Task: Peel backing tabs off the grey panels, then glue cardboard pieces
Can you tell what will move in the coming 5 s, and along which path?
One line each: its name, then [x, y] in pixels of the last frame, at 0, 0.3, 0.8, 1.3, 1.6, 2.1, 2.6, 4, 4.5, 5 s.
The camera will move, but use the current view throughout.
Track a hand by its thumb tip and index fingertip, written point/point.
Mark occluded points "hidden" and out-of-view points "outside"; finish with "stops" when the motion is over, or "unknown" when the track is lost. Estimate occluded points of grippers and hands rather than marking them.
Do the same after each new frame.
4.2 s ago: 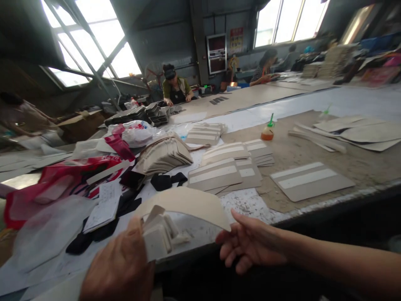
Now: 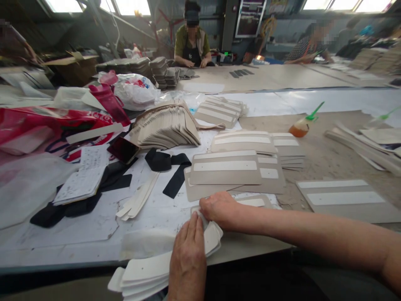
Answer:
bundle of white strips: [164, 267] [165, 264] [167, 257] [169, 255] [172, 253] [177, 249] [211, 235] [213, 235] [213, 234] [179, 250]
left hand: [188, 241]/[200, 218] [190, 239]/[200, 217] [193, 235]/[203, 213] [195, 232]/[204, 213] [195, 231]/[204, 212] [193, 231]/[205, 212] [192, 230]/[205, 212] [194, 230]/[204, 212] stops

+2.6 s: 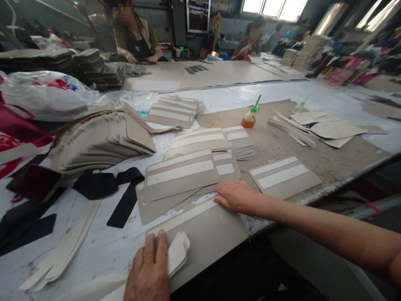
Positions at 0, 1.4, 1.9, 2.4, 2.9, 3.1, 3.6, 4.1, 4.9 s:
bundle of white strips: [170, 259] [172, 259] [173, 257] [128, 299] outside outside hidden outside outside
left hand: [146, 263]/[161, 234] [148, 262]/[161, 235] [148, 261]/[161, 234] [150, 261]/[161, 235] [111, 293]/[118, 270] outside unknown
right hand: [216, 199]/[220, 196] [215, 195]/[226, 191] [220, 172]/[226, 179] [178, 200]/[172, 179] [170, 208]/[159, 196] [144, 258]/[140, 250] unknown

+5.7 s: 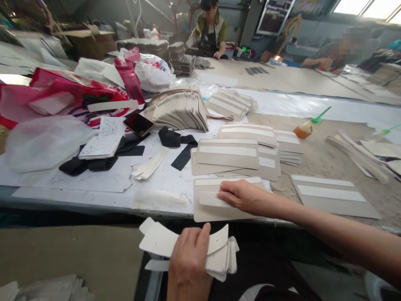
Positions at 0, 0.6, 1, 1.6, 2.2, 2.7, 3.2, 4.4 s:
bundle of white strips: [187, 247] [187, 225] [187, 225] [188, 222] [182, 226] [189, 214] [214, 211] [184, 224]
wide white strip with holes: [231, 201] [230, 194] [230, 194] [230, 193] [235, 200] [234, 193] stops
left hand: [205, 243]/[209, 225] [205, 218]/[210, 205] [205, 218]/[210, 204] [201, 215]/[209, 196] [200, 212]/[209, 196] [199, 213]/[213, 196] [200, 213]/[218, 191] [199, 212]/[209, 196]
right hand: [219, 194]/[228, 201] [214, 193]/[220, 196] [215, 192]/[219, 195] [217, 192]/[217, 194] [253, 209]/[256, 215] [264, 191]/[264, 192] [262, 191]/[260, 188] [229, 184]/[226, 165]

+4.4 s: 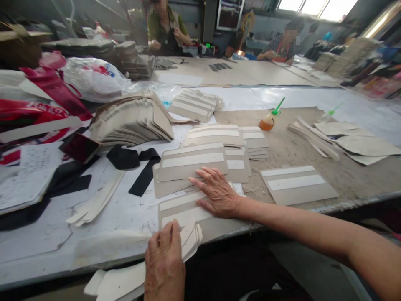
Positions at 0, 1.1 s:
bundle of white strips: [144, 272] [148, 263]
narrow white strip: [191, 198] [202, 195]
right hand: [197, 202]/[191, 180] [229, 190]/[233, 191]

